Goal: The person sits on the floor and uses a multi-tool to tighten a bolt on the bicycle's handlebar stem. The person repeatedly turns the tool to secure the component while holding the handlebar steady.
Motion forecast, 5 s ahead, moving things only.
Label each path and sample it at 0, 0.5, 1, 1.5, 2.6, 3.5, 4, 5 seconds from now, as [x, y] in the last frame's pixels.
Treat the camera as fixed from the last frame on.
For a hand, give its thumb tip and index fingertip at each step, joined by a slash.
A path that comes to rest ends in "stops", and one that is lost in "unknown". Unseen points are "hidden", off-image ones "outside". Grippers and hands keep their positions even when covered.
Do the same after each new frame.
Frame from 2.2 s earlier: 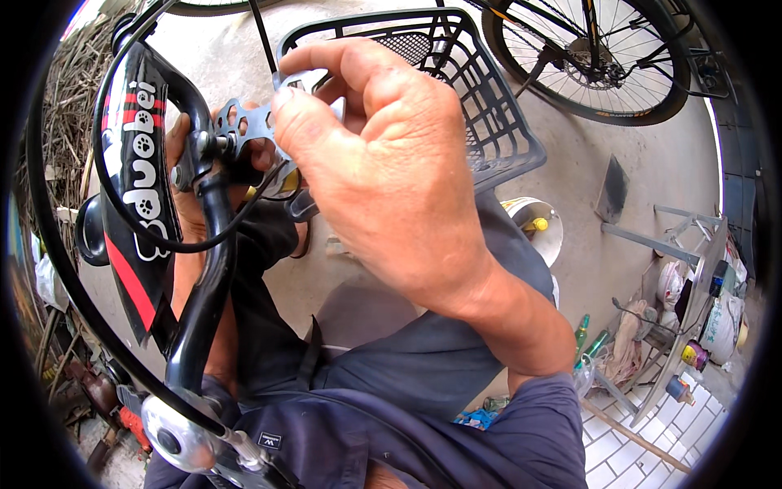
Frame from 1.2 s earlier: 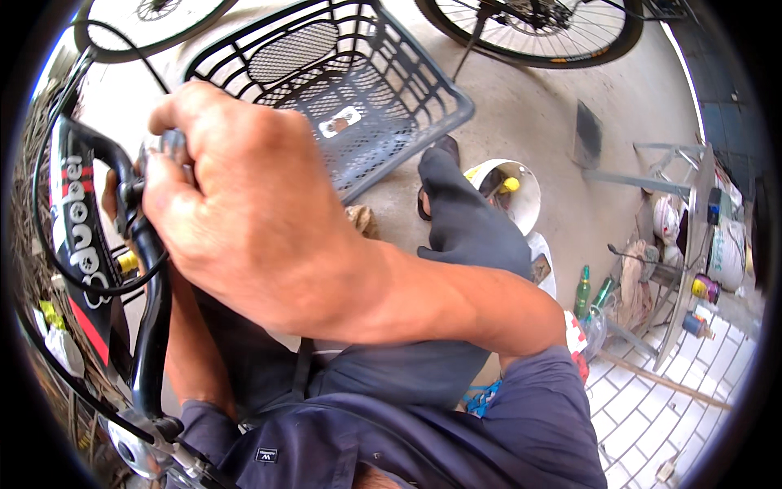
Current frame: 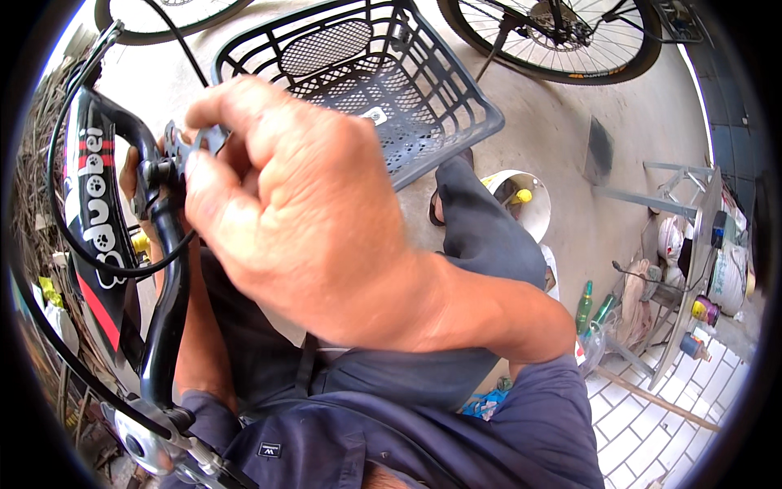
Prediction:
flat silver multi-hole wrench: [193, 147] [199, 157] [208, 173] [202, 142] [201, 131] [199, 164] [195, 144] [193, 139]
left hand: [126, 163]/[166, 147] [129, 150]/[186, 137] [134, 148]/[197, 145] [126, 152]/[184, 135] [129, 145]/[191, 138] [125, 150]/[178, 141] [129, 147]/[193, 129] [127, 150]/[190, 127]
right hand: [215, 156]/[221, 142] [219, 180]/[219, 153] [236, 211]/[232, 155] [216, 121]/[216, 106] [226, 102]/[225, 89] [223, 189]/[220, 149] [204, 123]/[210, 114] [206, 134]/[213, 106]

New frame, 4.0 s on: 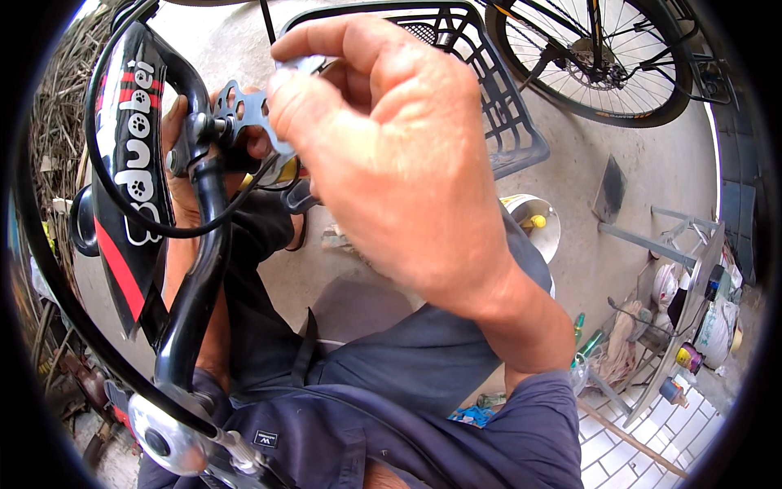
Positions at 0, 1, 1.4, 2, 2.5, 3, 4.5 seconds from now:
flat silver multi-hole wrench: [265, 108] [260, 102] [243, 146] [263, 113] [262, 112] [254, 149] hidden
left hand: [165, 99]/[240, 95] [162, 103]/[236, 92] [161, 105]/[221, 100] [162, 101]/[225, 89] [163, 104]/[226, 108] [166, 101]/[231, 121] [251, 99]/[266, 104]
right hand: [286, 87]/[284, 80] [281, 99]/[286, 73] [248, 193]/[255, 135] [278, 137]/[286, 91] [287, 113]/[281, 111] [267, 187]/[271, 146] [257, 128]/[279, 115]

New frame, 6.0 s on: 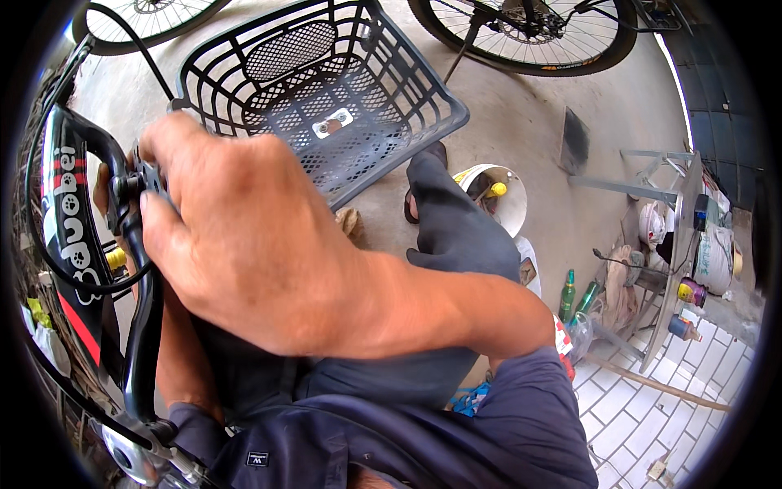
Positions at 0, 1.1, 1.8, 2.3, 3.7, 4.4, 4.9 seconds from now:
flat silver multi-hole wrench: [149, 178] [146, 169] [157, 135] [152, 209] [163, 183] [150, 187] [147, 183]
left hand: [113, 173]/[134, 151] [105, 171]/[138, 147] [99, 173]/[138, 145] [91, 180]/[138, 151] [114, 159]/[151, 140] [99, 166]/[149, 153] [100, 163]/[156, 155]
right hand: [166, 204]/[181, 183] [163, 199]/[176, 166] [159, 165]/[182, 133] [162, 240]/[147, 188] [184, 207]/[168, 122] [159, 214]/[149, 165] [169, 202]/[158, 136]

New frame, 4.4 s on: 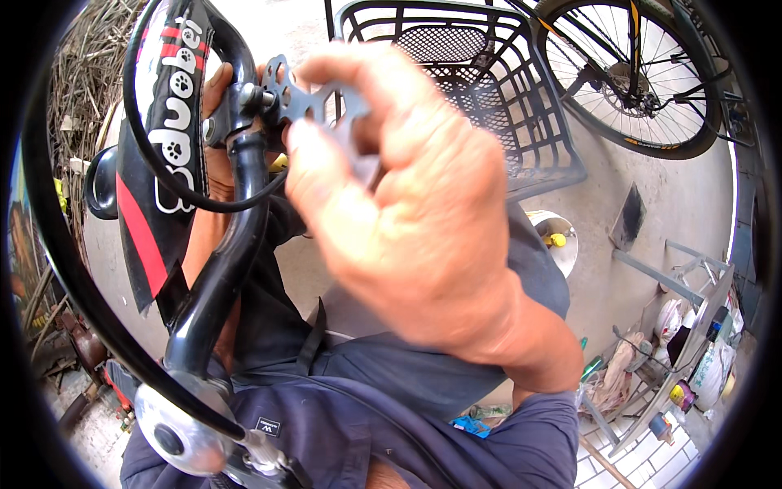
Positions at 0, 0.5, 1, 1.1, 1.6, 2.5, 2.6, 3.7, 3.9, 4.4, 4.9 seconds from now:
flat silver multi-hole wrench: [312, 108] [328, 101] [338, 77] [320, 110] [332, 100] [315, 136] [320, 131] [320, 116] [341, 80] [324, 126] [338, 89]
left hand: [209, 65]/[276, 77] [212, 63]/[283, 81] [215, 63]/[286, 69] [220, 64]/[278, 64] [212, 65]/[279, 67] [210, 62]/[284, 71] [210, 61]/[285, 72] [206, 64]/[279, 84] [207, 61]/[281, 85] [203, 68]/[279, 70] [207, 60]/[277, 58]
right hand: [310, 141]/[321, 85] [345, 134]/[365, 62] [358, 69]/[373, 42] [310, 138]/[331, 85] [338, 121]/[359, 58] [320, 175]/[333, 89] [325, 169]/[339, 85] [323, 159]/[346, 97] [398, 71]/[421, 27] [315, 155]/[331, 130] [381, 78]/[392, 40]

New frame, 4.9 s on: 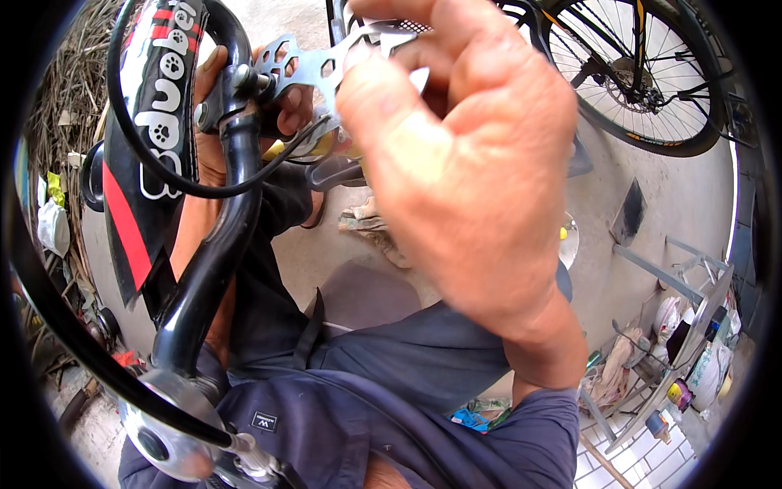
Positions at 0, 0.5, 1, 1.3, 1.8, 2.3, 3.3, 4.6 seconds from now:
flat silver multi-hole wrench: [330, 70] [319, 84] [330, 81] [323, 55] [310, 114] [335, 64] [345, 67] [310, 88]
left hand: [197, 48]/[269, 44] [204, 51]/[272, 45] [197, 46]/[287, 54] [201, 46]/[283, 75] [191, 56]/[260, 57] [196, 52]/[276, 66] [203, 49]/[285, 53] [196, 49]/[270, 50]
right hand: [376, 58]/[388, 18] [358, 80]/[359, 56] [387, 64]/[395, 28] [399, 34]/[402, 12] [318, 154]/[322, 116] [382, 53]/[384, 36] [390, 63]/[404, 20] [351, 88]/[370, 39]

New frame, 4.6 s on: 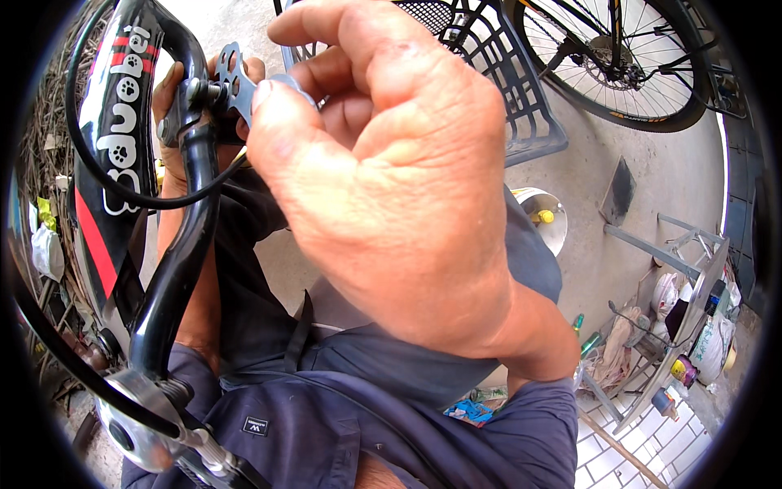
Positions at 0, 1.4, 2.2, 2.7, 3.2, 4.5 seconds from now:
flat silver multi-hole wrench: [250, 93] [252, 131] [256, 115] [256, 141] [281, 90] [258, 133]
left hand: [163, 64]/[232, 58] [164, 72]/[219, 77] [159, 61]/[253, 25] [163, 56]/[255, 27] [165, 57]/[258, 31] [152, 59]/[245, 38]
right hand: [291, 87]/[306, 36] [293, 196]/[293, 133] [256, 184]/[303, 50] [271, 187]/[291, 65] [312, 155]/[347, 42] [270, 150]/[283, 73]

